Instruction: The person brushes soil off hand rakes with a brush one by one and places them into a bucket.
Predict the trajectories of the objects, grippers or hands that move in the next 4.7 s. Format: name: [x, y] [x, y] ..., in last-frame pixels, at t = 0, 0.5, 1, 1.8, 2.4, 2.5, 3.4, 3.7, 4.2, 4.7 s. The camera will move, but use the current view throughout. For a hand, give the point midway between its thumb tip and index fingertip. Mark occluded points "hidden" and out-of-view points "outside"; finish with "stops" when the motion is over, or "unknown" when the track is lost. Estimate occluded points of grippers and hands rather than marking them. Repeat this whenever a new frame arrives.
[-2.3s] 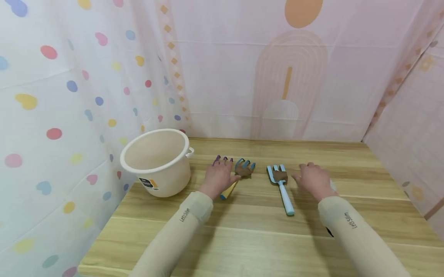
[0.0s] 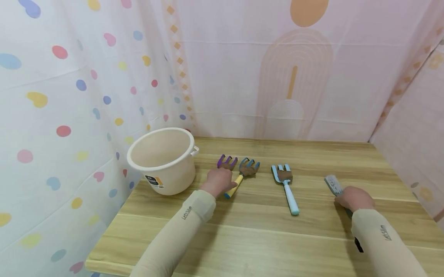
blue hand rake with yellow handle: [242, 175] [242, 175] [242, 175] [243, 174] [243, 174] [243, 175] [245, 181] [246, 185] stops
gray-blue scrub brush: hidden hidden [333, 185] [304, 177] [294, 175] [294, 175] [290, 178] [287, 178] [282, 177] [281, 178]
left hand: [222, 184] [223, 182] [225, 184] [229, 182] [228, 182] [228, 182] [229, 187] [231, 191] [231, 192] [235, 188]

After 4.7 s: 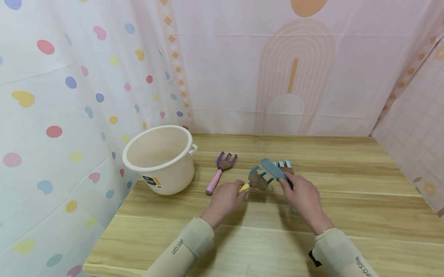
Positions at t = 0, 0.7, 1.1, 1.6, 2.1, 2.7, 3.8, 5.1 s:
gray-blue scrub brush: [282, 176] [272, 181] [274, 181] [268, 185] [272, 181] [274, 180] [266, 182] [272, 181]
left hand: [235, 186] [235, 190] [235, 195] [236, 194] [235, 195] [235, 194] [233, 191] [234, 196]
right hand: [270, 177] [261, 184] [265, 187] [259, 189] [262, 186] [265, 187] [257, 187] [261, 186]

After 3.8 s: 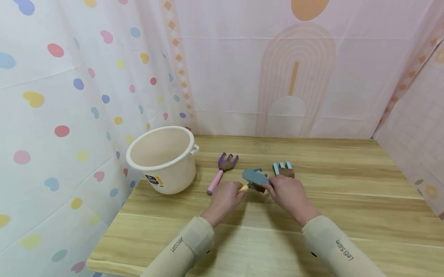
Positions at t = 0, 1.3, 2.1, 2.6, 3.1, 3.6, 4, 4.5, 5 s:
gray-blue scrub brush: [266, 182] [272, 181] [274, 180] [275, 179] [273, 179] [277, 179] stops
right hand: [257, 187] [261, 186] [263, 184] [265, 184] [264, 185] [266, 185] stops

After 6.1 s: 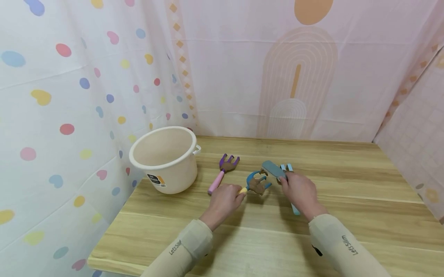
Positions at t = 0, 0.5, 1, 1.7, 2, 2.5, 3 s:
gray-blue scrub brush: [283, 175] [278, 177] [282, 173] [279, 176] [270, 182] [277, 179] [269, 184]
right hand: [272, 181] [267, 182] [271, 180] [267, 182] [260, 186] [267, 185] [259, 189]

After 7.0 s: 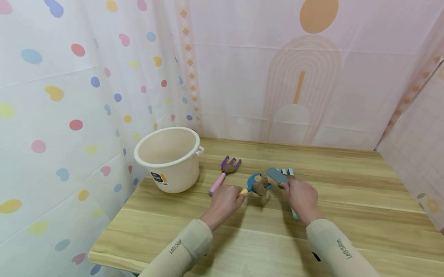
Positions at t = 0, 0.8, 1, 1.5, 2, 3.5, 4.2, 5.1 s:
gray-blue scrub brush: [287, 182] [288, 186] [289, 182] [271, 187] [280, 184] [275, 184] [276, 184] [287, 181]
right hand: [274, 188] [276, 192] [275, 187] [260, 192] [269, 191] [264, 189] [264, 189] [275, 186]

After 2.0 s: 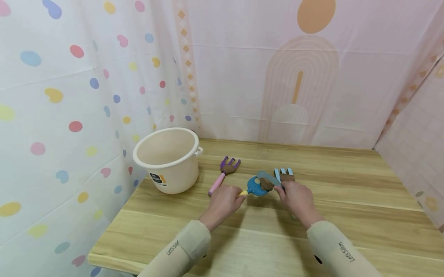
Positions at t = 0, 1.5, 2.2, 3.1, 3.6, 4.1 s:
blue hand rake with yellow handle: [248, 192] [243, 186] [247, 187] [243, 182] stops
gray-blue scrub brush: [279, 184] [273, 185] [274, 184] [286, 181] [270, 185] [275, 183]
left hand: [232, 197] [228, 191] stops

